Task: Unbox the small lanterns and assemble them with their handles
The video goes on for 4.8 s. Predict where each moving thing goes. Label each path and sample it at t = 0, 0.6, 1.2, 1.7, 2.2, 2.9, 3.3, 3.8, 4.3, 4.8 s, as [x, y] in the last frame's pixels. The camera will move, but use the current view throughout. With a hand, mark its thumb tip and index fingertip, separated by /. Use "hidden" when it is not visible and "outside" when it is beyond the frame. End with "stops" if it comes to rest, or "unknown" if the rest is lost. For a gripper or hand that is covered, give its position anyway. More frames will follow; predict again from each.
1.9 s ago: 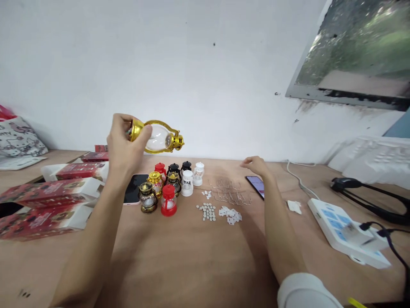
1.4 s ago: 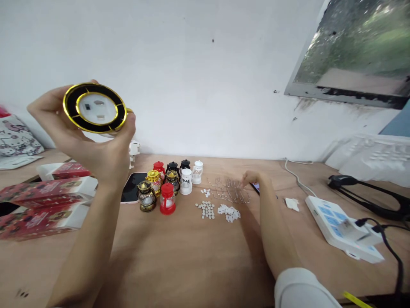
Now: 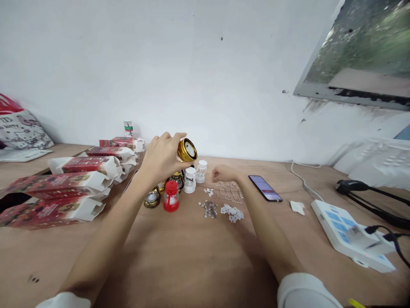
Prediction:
gold lantern: [185, 151] [192, 155] [193, 156] [194, 157] [192, 155] [197, 168] [194, 161] stops
white battery cover: [191, 150] [198, 154] [199, 156] [199, 157] hidden hidden hidden hidden hidden hidden
left hand: [193, 161]/[186, 140] [197, 163]/[197, 149] [196, 162]/[197, 151] [196, 162]/[197, 151] [192, 161]/[191, 149] [197, 175]/[198, 165] [197, 167]/[196, 155] [196, 166]/[196, 157] [197, 166]/[196, 157] [199, 165]/[197, 154]
right hand: [215, 180]/[215, 181] [205, 156]/[204, 156] [202, 160]/[197, 162] [205, 160]/[200, 165] [229, 184]/[229, 186] [213, 179]/[215, 179] [204, 159]/[203, 159] [204, 161]/[202, 166] [204, 160]/[202, 164] [203, 158]/[200, 161]

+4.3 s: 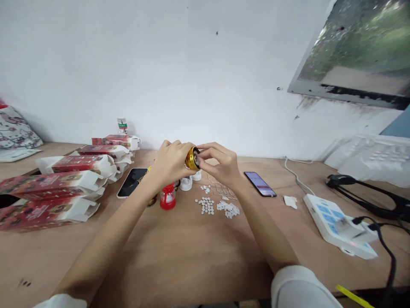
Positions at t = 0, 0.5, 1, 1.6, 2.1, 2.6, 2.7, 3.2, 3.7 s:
gold lantern: [192, 158] [191, 156] [191, 155] [198, 180] [197, 194] [195, 176] [192, 178] [186, 192] [185, 192]
left hand: [193, 164]/[192, 154] [195, 162]/[193, 151] [196, 162]/[192, 153] [197, 184]/[194, 177] [206, 196]/[206, 192] [206, 189]/[209, 191] [201, 191]/[206, 193] [187, 206]/[200, 203] [192, 231]/[203, 226]
right hand: [200, 157]/[198, 162] [199, 155]/[196, 159] [199, 155]/[196, 156] [203, 179]/[201, 181] [208, 191]/[209, 192] [212, 187]/[209, 191] [211, 188]/[208, 191] [211, 189]/[205, 188] [206, 204]/[201, 188]

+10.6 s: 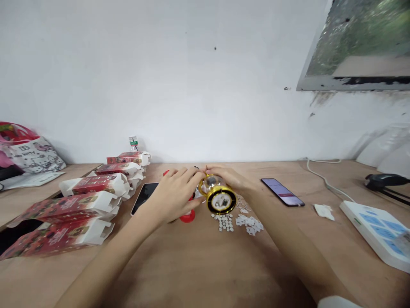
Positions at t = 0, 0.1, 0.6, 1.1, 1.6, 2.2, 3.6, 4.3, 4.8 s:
gold lantern: [217, 193] [215, 197] [206, 201] [191, 191] [190, 190] [189, 189] [191, 180] [185, 174] [179, 169]
silver button battery: hidden hidden hidden hidden hidden hidden [194, 183] [187, 175] [180, 172]
left hand: [201, 196]/[205, 178] [200, 197]/[209, 175] [197, 200]/[215, 186] [189, 194]/[193, 182] [186, 195]/[189, 185] [186, 195]/[188, 185] [187, 187]/[186, 179] [186, 181]/[178, 172] [182, 178]/[172, 169]
right hand: [206, 173]/[198, 177] [206, 174]/[197, 176] [208, 176]/[206, 181] [216, 220]/[211, 212] [215, 222]/[213, 215] [214, 226]/[211, 216] [198, 182]/[191, 184] [214, 177]/[203, 184] [217, 220]/[214, 214]

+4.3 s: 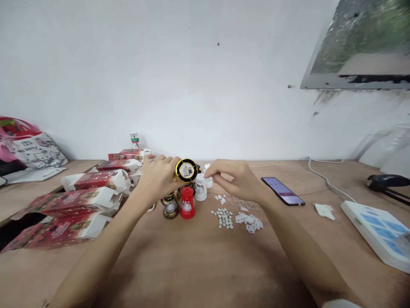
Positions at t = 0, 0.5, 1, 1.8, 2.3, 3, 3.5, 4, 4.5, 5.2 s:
gold lantern: [186, 171] [179, 167] [187, 172] [191, 176] [186, 170] [187, 172] [195, 179] [194, 180] [197, 181] [174, 161]
silver button battery: hidden hidden hidden hidden hidden hidden [200, 179] [197, 180] [200, 182] [174, 164]
left hand: [186, 178]/[179, 169] [182, 174]/[172, 166] [186, 180]/[179, 172] [192, 183]/[186, 174] [188, 178]/[178, 171] [186, 181]/[179, 173] [194, 186]/[189, 177] [191, 186]/[187, 177] [190, 185]/[189, 176] [176, 170]/[168, 162]
right hand: [214, 174]/[203, 181] [216, 217]/[214, 211] [203, 196]/[206, 199] [205, 181]/[205, 183] [213, 216]/[207, 215] [210, 205]/[204, 206] [203, 177]/[206, 180] [200, 180]/[197, 184] [202, 179]/[202, 184] [216, 175]/[212, 170]

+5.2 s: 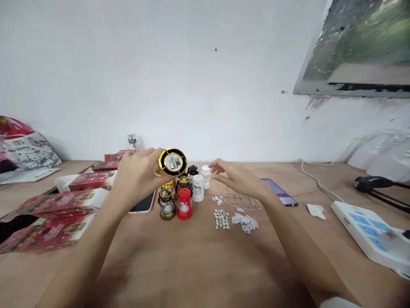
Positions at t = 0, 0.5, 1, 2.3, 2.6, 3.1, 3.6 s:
gold lantern: [172, 163] [152, 151] [150, 152] [199, 185] [200, 185] [200, 187] [197, 183]
silver button battery: [172, 165] [153, 155] [151, 154] hidden hidden hidden hidden
left hand: [174, 171]/[167, 163] [161, 162]/[152, 156] [161, 162]/[152, 155] [194, 193]/[196, 178] [195, 193]/[196, 177] [192, 190]/[195, 177] [189, 185]/[193, 170]
right hand: [213, 176]/[209, 171] [220, 216]/[224, 210] unknown

